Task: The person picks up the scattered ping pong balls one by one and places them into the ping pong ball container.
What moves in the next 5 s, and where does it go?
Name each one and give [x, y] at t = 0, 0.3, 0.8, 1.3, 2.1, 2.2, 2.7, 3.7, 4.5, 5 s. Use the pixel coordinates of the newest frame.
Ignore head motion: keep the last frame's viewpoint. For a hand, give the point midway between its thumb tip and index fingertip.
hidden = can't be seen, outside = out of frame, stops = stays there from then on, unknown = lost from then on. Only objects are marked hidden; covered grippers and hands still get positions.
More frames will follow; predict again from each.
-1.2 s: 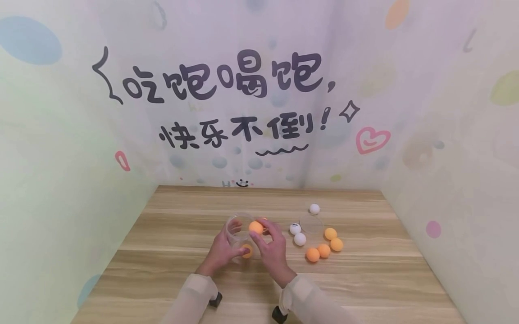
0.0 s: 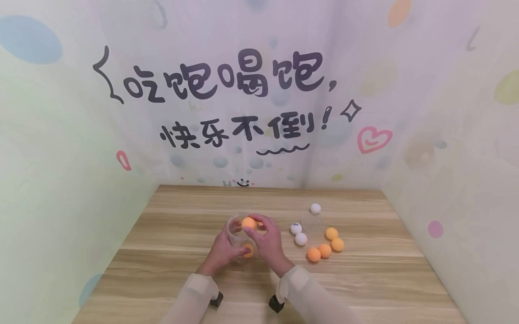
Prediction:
orange ping pong ball: [249, 224] [248, 225] [241, 243] stops
right hand: [245, 222] [245, 223] [248, 227] [251, 229] [255, 231] [256, 231] [259, 232] [267, 237] [275, 234] [278, 233]

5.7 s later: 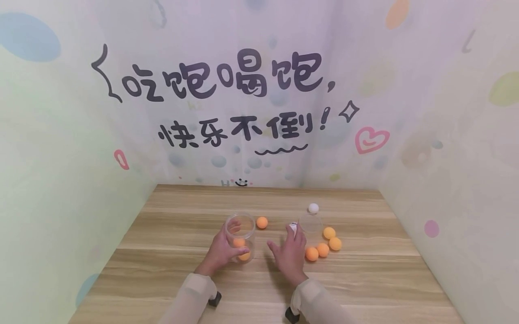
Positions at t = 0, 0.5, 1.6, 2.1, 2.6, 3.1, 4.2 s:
white ping pong ball: hidden hidden [282, 244] [279, 245] [278, 244] [273, 242] [264, 233]
right hand: [277, 234] [277, 237] [278, 245] [276, 245] [273, 243] [268, 239] [260, 229]

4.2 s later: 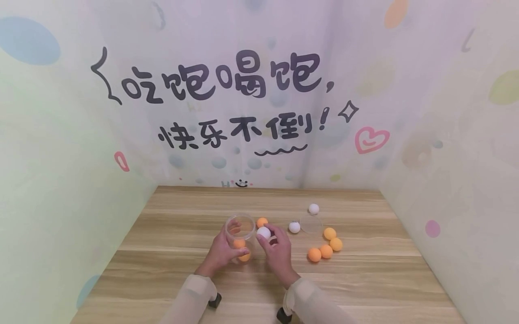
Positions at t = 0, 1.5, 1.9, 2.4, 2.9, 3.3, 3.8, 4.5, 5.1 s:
white ping pong ball: [264, 234] [252, 223] [248, 224] [246, 225] [236, 246] stops
right hand: [260, 230] [250, 221] [246, 222] [246, 224] [248, 226] [250, 227] [250, 228] [258, 233] [265, 233]

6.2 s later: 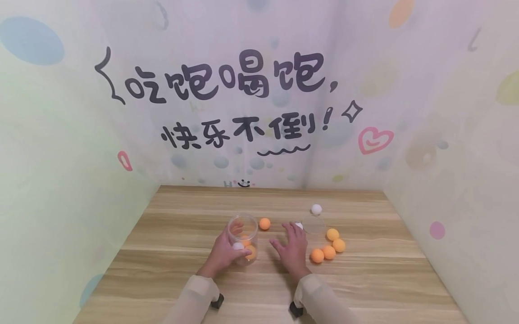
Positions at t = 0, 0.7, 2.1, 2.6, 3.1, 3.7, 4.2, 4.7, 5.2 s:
white ping pong ball with black logo: [298, 227] [297, 227] [295, 227] [294, 228] [291, 231] [288, 235] [286, 237] stops

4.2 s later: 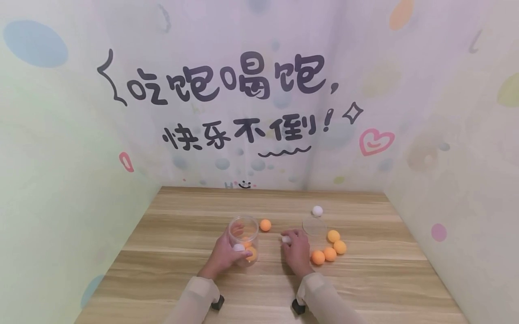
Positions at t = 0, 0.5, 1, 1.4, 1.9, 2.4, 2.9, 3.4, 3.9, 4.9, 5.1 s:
white ping pong ball with black logo: [286, 238] [285, 241] [284, 240] [283, 240] [280, 239] [278, 238] [274, 236] [272, 234] [269, 232] [265, 228] [265, 227]
right hand: [281, 238] [279, 239] [281, 238] [279, 238] [276, 237] [274, 236] [270, 235] [268, 233] [266, 230] [261, 226] [261, 226]

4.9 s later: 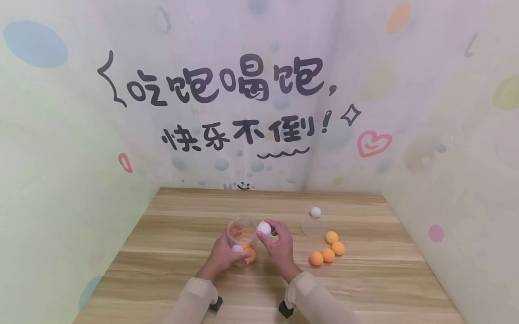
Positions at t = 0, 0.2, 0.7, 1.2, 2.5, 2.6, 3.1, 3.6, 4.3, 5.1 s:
white ping pong ball with black logo: [264, 229] [264, 228] [261, 226] [257, 226] [250, 227] [249, 227] [248, 231] [249, 241] stops
right hand: [260, 227] [260, 226] [258, 224] [253, 224] [247, 225] [248, 225] [248, 226] [248, 226] [254, 227] [257, 231]

